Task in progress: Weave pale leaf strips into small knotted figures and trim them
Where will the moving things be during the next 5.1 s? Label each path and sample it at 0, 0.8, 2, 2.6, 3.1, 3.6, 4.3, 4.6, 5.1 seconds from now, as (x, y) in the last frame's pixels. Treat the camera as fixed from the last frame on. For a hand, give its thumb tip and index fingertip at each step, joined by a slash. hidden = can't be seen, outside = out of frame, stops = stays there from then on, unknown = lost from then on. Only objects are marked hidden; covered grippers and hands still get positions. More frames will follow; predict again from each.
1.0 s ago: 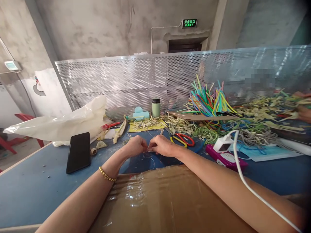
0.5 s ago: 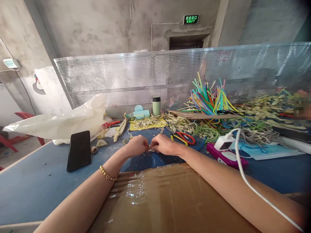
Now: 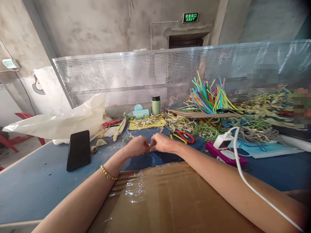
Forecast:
right hand: (153, 151)/(151, 149) (151, 147)/(153, 150) (154, 148)/(154, 150) (152, 149)/(154, 148) (153, 143)/(154, 145) (155, 146)/(153, 148) (156, 148)/(153, 149) stops

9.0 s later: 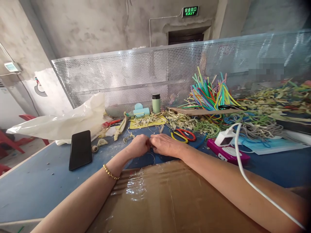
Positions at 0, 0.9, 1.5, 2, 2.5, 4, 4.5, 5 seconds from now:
right hand: (155, 148)/(153, 147) (153, 143)/(153, 146) (155, 145)/(153, 147) (156, 146)/(154, 148) (155, 144)/(155, 149) (156, 144)/(153, 145) (155, 142)/(152, 144) (154, 141)/(154, 143)

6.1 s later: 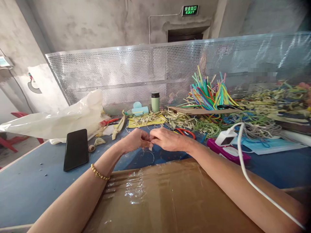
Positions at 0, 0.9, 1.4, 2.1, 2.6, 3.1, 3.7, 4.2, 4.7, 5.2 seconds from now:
scissors with red and yellow handles: (183, 132) (183, 132) (178, 135) (180, 129) (162, 126) (160, 134) (161, 134) (162, 133) (161, 128) (176, 132)
knotted pale leaf figure: (150, 144) (146, 126) (139, 123) (138, 123) (139, 124) (136, 124) (135, 124) (135, 123) (137, 123) (138, 124)
left hand: (153, 147)/(150, 147) (147, 126)/(144, 125) (140, 121)/(137, 121) (143, 120)/(139, 123) (140, 121)/(138, 122) (140, 123)/(141, 122) (140, 124)/(141, 122) (139, 122)/(141, 121) (139, 122)/(139, 123) (141, 123)/(140, 124)
right hand: (153, 140)/(154, 143) (155, 132)/(157, 136) (174, 133)/(176, 131) (176, 129)/(176, 130) (154, 130)/(157, 122) (152, 137)/(154, 125) (152, 136)/(154, 125) (153, 135)/(154, 125) (156, 130)/(156, 123) (172, 130)/(172, 125)

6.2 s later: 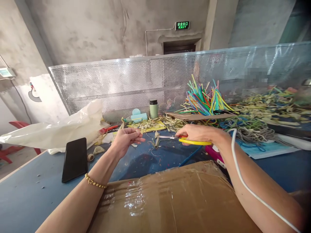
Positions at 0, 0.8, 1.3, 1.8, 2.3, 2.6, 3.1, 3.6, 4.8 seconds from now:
scissors with red and yellow handles: hidden (185, 147) (194, 143) stops
knotted pale leaf figure: (138, 132) (132, 129) (142, 132) (142, 131) (147, 131) (150, 126) (147, 130) (151, 122) (148, 130)
short pale leaf strip: (135, 145) (135, 145) (135, 145) (135, 145) (133, 142) (137, 136) (146, 136) (143, 127) (144, 131)
left hand: (142, 132)/(139, 133) (136, 127)/(133, 129) (144, 133)/(143, 134) (141, 127)/(142, 132) (130, 142)/(131, 144) (139, 136)/(138, 137) (147, 135)/(147, 133) (147, 133)/(144, 132) (152, 136)/(151, 135)

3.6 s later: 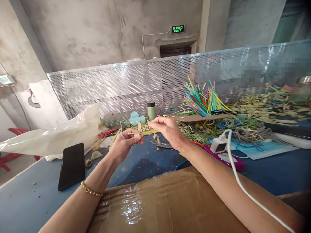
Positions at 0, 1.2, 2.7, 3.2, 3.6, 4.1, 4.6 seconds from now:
knotted pale leaf figure: (147, 126) (144, 134) (143, 133) (145, 135) (145, 133) stops
left hand: (143, 137)/(141, 136) (148, 140)/(147, 139) (147, 134)/(148, 139) (150, 139)/(148, 141) (150, 138)/(149, 142) (151, 140)/(149, 140) (150, 139)/(148, 138)
right hand: (149, 126)/(150, 128) (145, 130)/(144, 134) (146, 132)/(142, 135) (147, 132)/(146, 135) (147, 131)/(147, 135) (150, 126)/(149, 128) (152, 124)/(151, 126)

